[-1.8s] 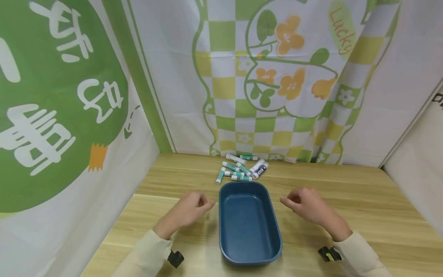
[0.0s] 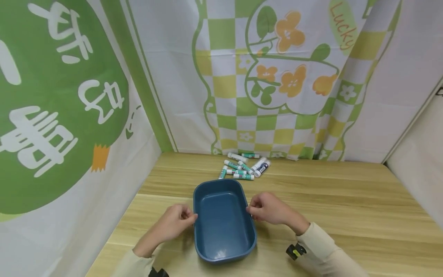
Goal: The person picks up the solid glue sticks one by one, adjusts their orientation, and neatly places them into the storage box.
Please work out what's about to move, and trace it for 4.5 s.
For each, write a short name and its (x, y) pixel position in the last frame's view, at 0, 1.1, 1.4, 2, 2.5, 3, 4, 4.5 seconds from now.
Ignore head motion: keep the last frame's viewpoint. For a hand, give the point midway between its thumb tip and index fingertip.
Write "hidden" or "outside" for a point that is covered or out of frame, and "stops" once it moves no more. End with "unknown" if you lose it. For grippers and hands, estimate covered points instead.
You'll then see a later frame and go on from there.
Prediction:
dark blue storage box: (224, 221) (202, 214) (202, 211) stops
green and white glue stick: (223, 173) (223, 173) (223, 173) (223, 173) (223, 173) (223, 170) (218, 164) (206, 165)
left hand: (191, 217) (171, 215) (171, 212) (176, 203) (183, 213) (182, 217) (183, 217) unknown
right hand: (243, 211) (221, 201) (221, 198) (222, 185) (218, 181) (217, 177) (219, 171) (208, 169)

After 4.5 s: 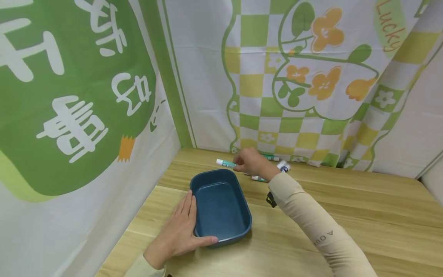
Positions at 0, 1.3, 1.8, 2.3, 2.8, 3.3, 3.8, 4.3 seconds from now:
green and white glue stick: (227, 164) (212, 185) stops
right hand: (227, 168) (213, 184) (214, 181) (214, 183) (221, 175) (243, 173) (259, 180) (266, 183)

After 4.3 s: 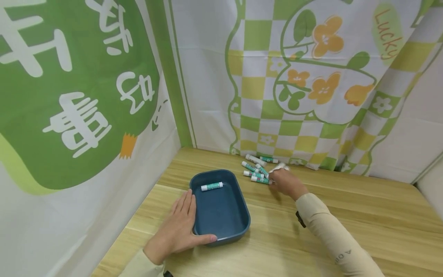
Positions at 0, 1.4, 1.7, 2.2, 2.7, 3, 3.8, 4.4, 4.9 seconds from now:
green and white glue stick: (262, 180) (256, 175) (255, 174) (245, 173) (233, 174) (226, 175) (214, 190) stops
right hand: (265, 184) (262, 180) (257, 178) (248, 177) (236, 175) (231, 177) (218, 188) stops

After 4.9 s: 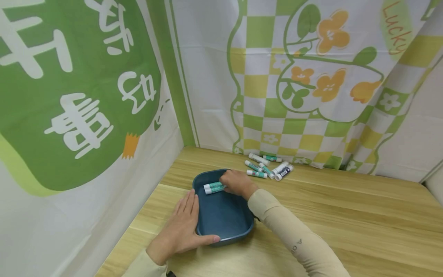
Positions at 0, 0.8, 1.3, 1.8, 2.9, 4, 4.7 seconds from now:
green and white glue stick: (257, 174) (257, 174) (257, 174) (257, 174) (255, 174) (243, 167) (227, 173)
right hand: (219, 187) (225, 176) (245, 173) (254, 176) (256, 178) (242, 170) (227, 172)

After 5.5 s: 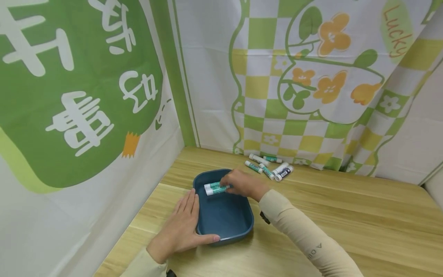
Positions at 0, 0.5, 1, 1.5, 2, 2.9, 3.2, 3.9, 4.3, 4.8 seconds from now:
right hand: (217, 189) (217, 192) (217, 192) (219, 190) (219, 188) (239, 172) (256, 173) (279, 175) stops

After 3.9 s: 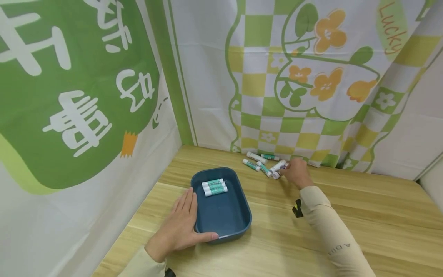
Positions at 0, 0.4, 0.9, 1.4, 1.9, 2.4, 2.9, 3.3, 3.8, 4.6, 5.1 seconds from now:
navy and white glue stick: (281, 171) (281, 171) (285, 173) (288, 171) (292, 163) (276, 160) (253, 165) (233, 172) (223, 185) (218, 196) (218, 196)
right hand: (277, 172) (275, 172) (278, 171) (283, 172) (288, 171) (274, 168) (252, 169) (234, 176) (222, 185) (218, 195) (219, 193)

